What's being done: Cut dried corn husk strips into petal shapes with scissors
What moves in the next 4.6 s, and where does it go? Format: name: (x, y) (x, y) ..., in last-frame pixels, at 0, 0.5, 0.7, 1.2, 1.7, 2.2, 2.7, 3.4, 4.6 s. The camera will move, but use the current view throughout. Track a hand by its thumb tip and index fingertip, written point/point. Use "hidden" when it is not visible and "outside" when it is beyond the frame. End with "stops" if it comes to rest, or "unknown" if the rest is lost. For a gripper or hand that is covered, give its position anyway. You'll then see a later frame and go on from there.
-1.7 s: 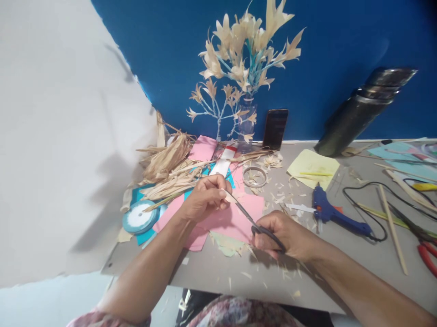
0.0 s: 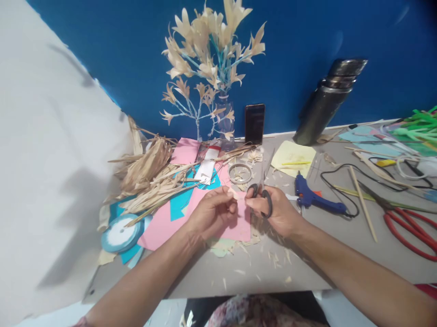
black-handled scissors: (261, 188) (258, 191) (257, 194) (239, 210) stops
small corn husk piece: (233, 193) (239, 203) (238, 203) (223, 191) stops
left hand: (236, 197)/(230, 199) (237, 203)/(232, 205) (237, 202)/(231, 204) (223, 191)/(217, 195) (221, 188)/(216, 193) stops
right hand: (244, 202)/(248, 199) (241, 207)/(245, 202) (241, 210)/(245, 203) (240, 218)/(241, 236) (239, 223)/(247, 241) (238, 222)/(248, 241) (237, 222)/(247, 240) (238, 222)/(249, 242) (238, 221)/(251, 239)

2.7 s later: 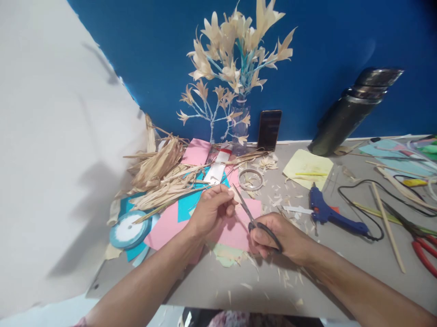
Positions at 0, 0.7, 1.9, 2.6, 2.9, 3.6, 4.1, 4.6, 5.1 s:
black-handled scissors: (253, 221) (254, 221) (253, 220) (252, 222) (252, 223) (262, 208) (278, 200) (262, 209) (253, 224)
small corn husk piece: (236, 195) (235, 195) (236, 194) (234, 198) (233, 199) (239, 207) (250, 211) (242, 203) (233, 198)
left hand: (237, 195)/(228, 198) (237, 194)/(229, 199) (235, 192)/(229, 198) (236, 199)/(229, 203) (235, 199)/(228, 204) (242, 210)/(239, 206) (255, 216)/(253, 209) (242, 206)/(237, 205) (230, 200)/(227, 199)
right hand: (250, 232)/(259, 253) (252, 232)/(261, 254) (251, 232)/(262, 251) (249, 236)/(266, 256) (249, 234)/(261, 254) (251, 222)/(261, 234) (258, 214)/(262, 209) (249, 222)/(256, 228) (249, 237)/(260, 257)

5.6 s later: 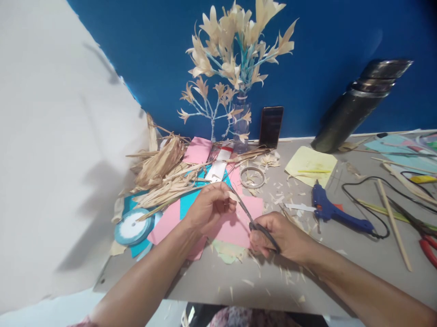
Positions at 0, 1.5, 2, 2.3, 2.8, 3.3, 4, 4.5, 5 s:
black-handled scissors: (253, 222) (252, 220) (252, 220) (252, 220) (262, 208) (275, 200) (291, 186) (278, 189) (290, 185)
small corn husk piece: (233, 196) (239, 202) (238, 201) (237, 201) (243, 206) (253, 208) (251, 178) (267, 150) hidden
left hand: (231, 198)/(227, 198) (241, 199)/(236, 203) (240, 202)/(234, 203) (238, 203)/(234, 204) (247, 207)/(241, 208) (256, 212)/(252, 213) (250, 179)/(248, 176) (263, 156)/(264, 155) (223, 202)/(226, 207)

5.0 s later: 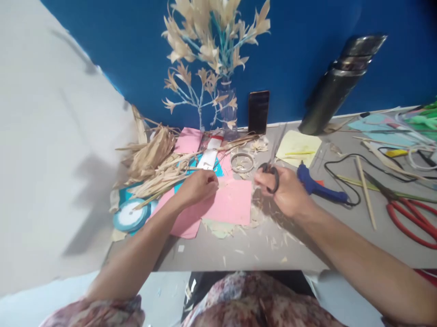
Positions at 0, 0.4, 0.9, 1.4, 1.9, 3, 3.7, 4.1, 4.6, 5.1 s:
black-handled scissors: (271, 164) (266, 154) (278, 151) (270, 156) (253, 169) (242, 188) (251, 180) (246, 183) (245, 186) (250, 181)
pale corn husk strip: hidden hidden (221, 185) (230, 183) (236, 185) (237, 198) (234, 189) stops
left hand: (213, 187)/(216, 191) (220, 190)/(222, 192) (220, 188)/(223, 184) (226, 183)/(228, 184) (229, 187)/(230, 194) (230, 199)/(229, 208) (223, 188)/(227, 194) (226, 196)/(224, 203) (231, 197)/(228, 206) (228, 197)/(224, 207)
right hand: (254, 176)/(259, 180) (247, 173)/(254, 172) (260, 161)/(264, 165) (254, 166)/(259, 169) (242, 188)/(244, 180) (243, 199)/(243, 197) (246, 194)/(247, 192) (244, 195)/(246, 194) (241, 198)/(241, 194) (242, 194)/(240, 187)

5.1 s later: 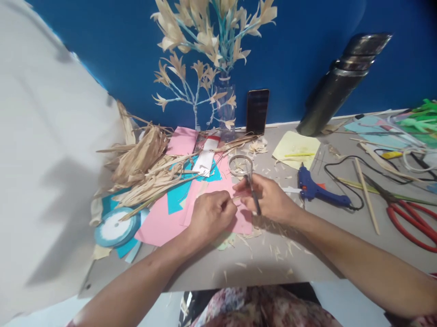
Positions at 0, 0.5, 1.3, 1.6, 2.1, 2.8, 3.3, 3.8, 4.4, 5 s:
black-handled scissors: (252, 186) (255, 182) (256, 179) (249, 188) (257, 175) (255, 181) (251, 185) (255, 178) (239, 204) (257, 181)
pale corn husk strip: (236, 197) (237, 197) (237, 194) (238, 195) (239, 189) (239, 195) (239, 194) (234, 190) (217, 183) (225, 186)
left hand: (228, 204)/(224, 216) (227, 203)/(225, 215) (227, 200)/(226, 213) (231, 201)/(228, 215) (226, 197)/(234, 190) (236, 195)/(234, 203) (235, 203)/(233, 210) (226, 188)/(222, 193) (214, 180)/(211, 186) (219, 181)/(221, 191)
right hand: (243, 201)/(241, 192) (243, 199)/(241, 191) (250, 190)/(251, 186) (245, 200)/(243, 191) (242, 189)/(244, 188) (244, 203)/(246, 192) (245, 202)/(244, 193) (243, 191)/(247, 194) (239, 218)/(239, 227) (240, 194)/(241, 188)

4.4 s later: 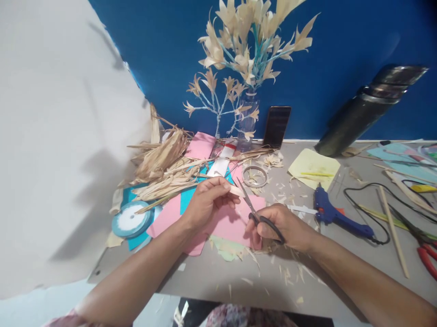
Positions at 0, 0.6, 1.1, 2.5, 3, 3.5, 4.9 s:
black-handled scissors: (255, 215) (274, 195) (255, 212) (256, 216) (255, 216) (256, 216) (277, 195)
pale corn husk strip: (236, 191) (243, 194) (236, 190) (233, 191) (233, 191) (234, 191) (250, 202)
left hand: (233, 188)/(229, 193) (238, 189)/(238, 199) (232, 184)/(231, 192) (230, 185)/(227, 191) (230, 183)/(228, 191) (233, 187)/(229, 191) (247, 201)/(242, 202)
right hand: (256, 229)/(251, 239) (257, 205)/(256, 199) (256, 225)/(250, 232) (255, 231)/(263, 247) (256, 231)/(262, 247) (252, 234)/(269, 243) (257, 208)/(259, 203)

